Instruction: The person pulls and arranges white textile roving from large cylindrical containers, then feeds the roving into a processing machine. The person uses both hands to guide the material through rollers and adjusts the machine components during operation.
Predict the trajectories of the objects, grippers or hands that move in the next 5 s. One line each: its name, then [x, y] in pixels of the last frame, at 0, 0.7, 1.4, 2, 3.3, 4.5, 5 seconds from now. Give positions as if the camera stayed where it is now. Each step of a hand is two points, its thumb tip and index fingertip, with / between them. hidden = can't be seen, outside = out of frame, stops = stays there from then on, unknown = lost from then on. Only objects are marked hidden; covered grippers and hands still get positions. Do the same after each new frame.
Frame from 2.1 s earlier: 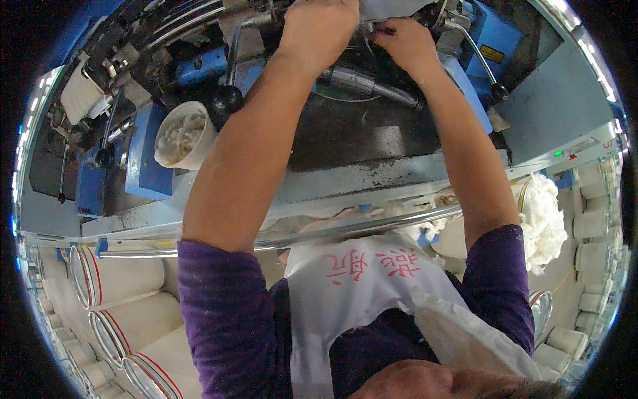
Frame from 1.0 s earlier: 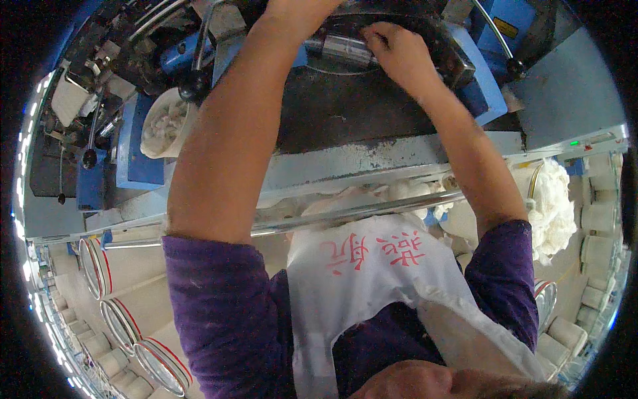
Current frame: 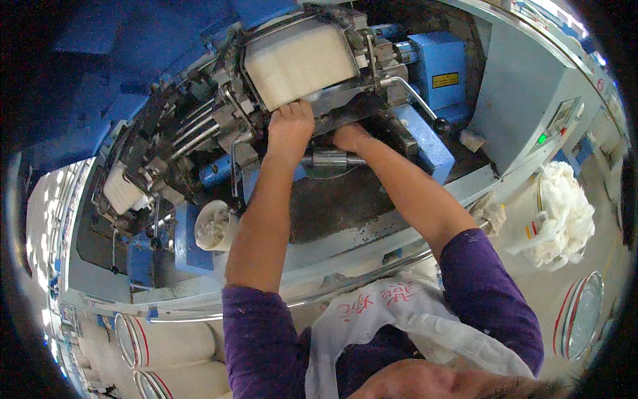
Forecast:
grey metal guide plate: [334, 100] [325, 100] [308, 105] [311, 104] stops
left hand: [299, 115]/[300, 114] [298, 114]/[297, 114] [304, 121]/[278, 116] [281, 112]/[283, 109] [286, 111]/[282, 109] [275, 105]/[278, 100] [365, 161]/[363, 147]
right hand: [328, 141]/[336, 138] [345, 91]/[347, 83] [340, 84]/[332, 85] [344, 81]/[336, 84] [349, 81]/[339, 84] [340, 86]/[335, 86] [393, 148]/[391, 136]

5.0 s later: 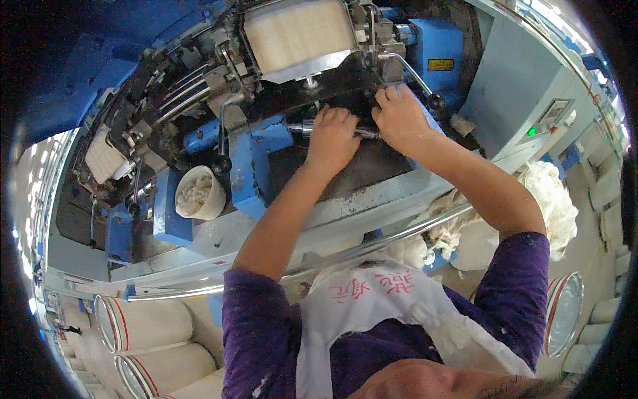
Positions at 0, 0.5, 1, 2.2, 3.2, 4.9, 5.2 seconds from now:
steel roller with shaft: [325, 129] [320, 128] [319, 131] [318, 112] stops
left hand: [355, 135]/[353, 120] [375, 117]/[360, 111] [373, 129]/[357, 126] [358, 107]/[358, 102] [367, 130]/[363, 119] [389, 252]/[382, 239] [386, 252]/[376, 242]
right hand: [384, 123]/[383, 112] [383, 87]/[380, 77] [384, 91]/[378, 77] [388, 91]/[380, 75] [386, 90]/[378, 75] [410, 143]/[394, 115] [400, 148]/[391, 124]

